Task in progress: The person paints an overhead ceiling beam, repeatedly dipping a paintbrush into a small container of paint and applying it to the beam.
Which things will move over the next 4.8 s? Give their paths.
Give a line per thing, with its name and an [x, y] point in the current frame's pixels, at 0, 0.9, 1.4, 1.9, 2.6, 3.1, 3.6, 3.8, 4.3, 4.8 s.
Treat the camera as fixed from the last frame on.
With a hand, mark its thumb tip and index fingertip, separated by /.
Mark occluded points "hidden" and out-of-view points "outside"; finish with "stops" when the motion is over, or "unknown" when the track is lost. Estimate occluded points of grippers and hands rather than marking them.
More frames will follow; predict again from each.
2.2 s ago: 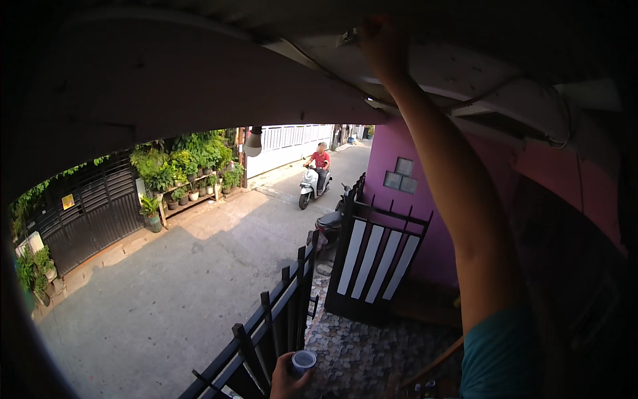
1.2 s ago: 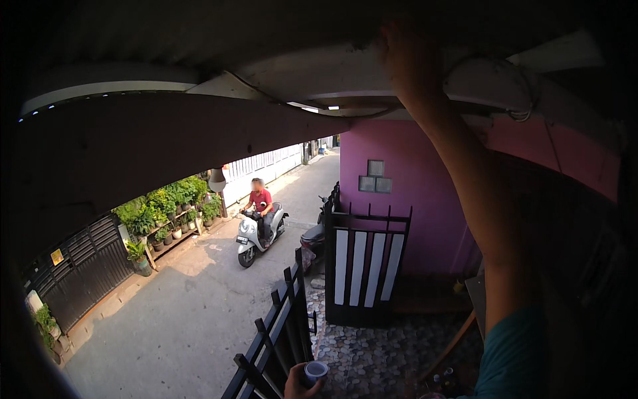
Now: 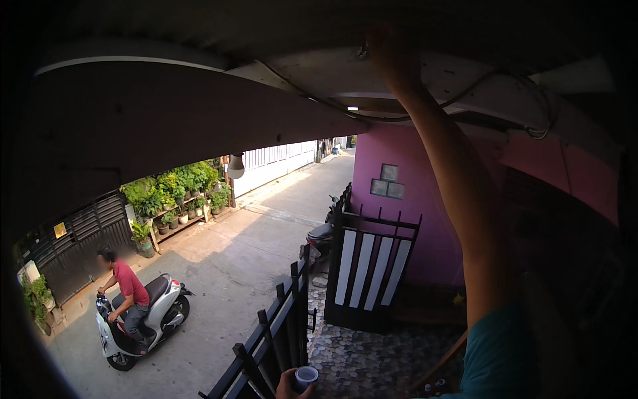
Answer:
small paint container: [305, 378] [302, 377] [306, 378] [318, 380] [327, 348] [336, 352] [333, 352] [328, 352] [326, 348] [307, 360]
paintbrush with orange-tipped handle: [368, 47] [320, 65] [414, 60] [394, 64] [400, 317] [355, 354] [360, 340] [364, 338] [359, 338] [386, 229]
left hand: [314, 384]/[300, 368] [313, 383]/[298, 368] [316, 385]/[303, 369] [325, 387]/[313, 370] [337, 359]/[320, 336] [343, 365]/[331, 341] [337, 362]/[328, 342] [334, 362]/[322, 343] [335, 356]/[319, 337] [322, 367]/[299, 350]
right hand: [366, 32]/[372, 32] [318, 65]/[326, 60] [407, 58]/[414, 58] [394, 54]/[398, 52] [405, 314]/[402, 312] [359, 362]/[356, 354] [363, 337]/[363, 339] [373, 331]/[371, 333] [378, 331]/[374, 334] [420, 235]/[410, 235]

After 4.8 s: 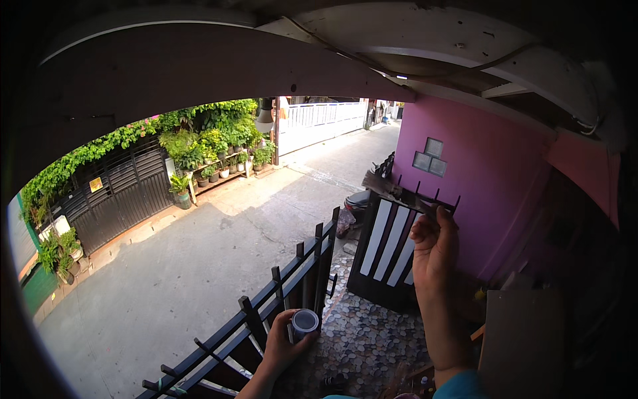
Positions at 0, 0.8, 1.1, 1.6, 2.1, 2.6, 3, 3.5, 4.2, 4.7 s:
small paint container: [303, 324] [256, 353] [255, 352] [264, 352] [264, 351] [271, 350] [273, 349] [275, 347] [279, 345] [287, 346]
paintbrush with orange-tipped handle: [409, 197] [319, 9] outside outside [346, 6] [353, 8] [367, 17] [374, 1] outside [400, 10]
left hand: [316, 335]/[298, 313] [273, 358]/[253, 343] [270, 356]/[251, 342] [277, 357]/[259, 342] [278, 358]/[260, 343] [284, 357]/[267, 339] [287, 357]/[269, 338] [289, 356]/[271, 338] [292, 353]/[276, 335] [300, 354]/[285, 336]
right hand: [446, 211]/[436, 209] outside outside outside outside outside [360, 2]/[371, 6] outside outside [397, 3]/[405, 4]

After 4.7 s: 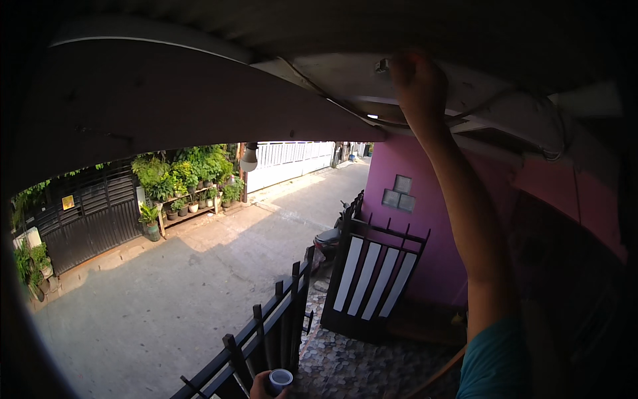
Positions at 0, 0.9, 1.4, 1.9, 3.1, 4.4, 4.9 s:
small paint container: [279, 381] hidden hidden hidden hidden hidden [249, 384]
paintbrush with orange-tipped handle: [388, 66] [307, 62] [302, 57] [302, 59] [295, 67] [285, 64] [298, 69]
left hand: [293, 388]/[276, 372] [265, 392]/[245, 380] [266, 389]/[245, 375] [269, 390]/[245, 375] [264, 393]/[244, 378] [257, 396]/[237, 384] [263, 394]/[242, 382]
right hand: [386, 59]/[392, 60] [313, 52]/[319, 52] [304, 49]/[309, 53] [304, 47]/[310, 51] [291, 64]/[293, 62] [283, 56]/[286, 54] [292, 55]/[300, 58]

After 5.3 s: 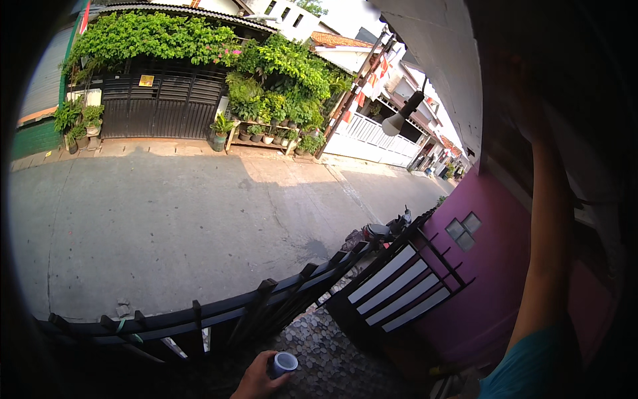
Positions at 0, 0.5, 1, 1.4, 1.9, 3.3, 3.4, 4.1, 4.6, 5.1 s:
small paint container: [282, 364] [288, 370] [289, 368] [286, 361] [296, 363] [296, 374] [291, 374] [284, 377] [278, 352] [301, 348]
paintbrush with orange-tipped handle: hidden hidden hidden [511, 68] [530, 94] [552, 141] [547, 134] [524, 161] [461, 277] [376, 369]
left hand: [288, 374]/[279, 354] [298, 381]/[284, 360] [295, 378]/[286, 358] [292, 374]/[284, 354] [299, 376]/[292, 354] [302, 383]/[299, 362] [296, 383]/[293, 363] [291, 386]/[284, 364] [289, 365]/[277, 338] [300, 361]/[301, 334]
right hand: [510, 63]/[507, 65] [511, 56]/[508, 60] [514, 50]/[513, 53] [518, 60]/[520, 65] [533, 83]/[536, 85] [556, 149]/[551, 141] [546, 139]/[543, 132] [515, 166]/[526, 156] [472, 293]/[469, 283] [382, 373]/[386, 365]

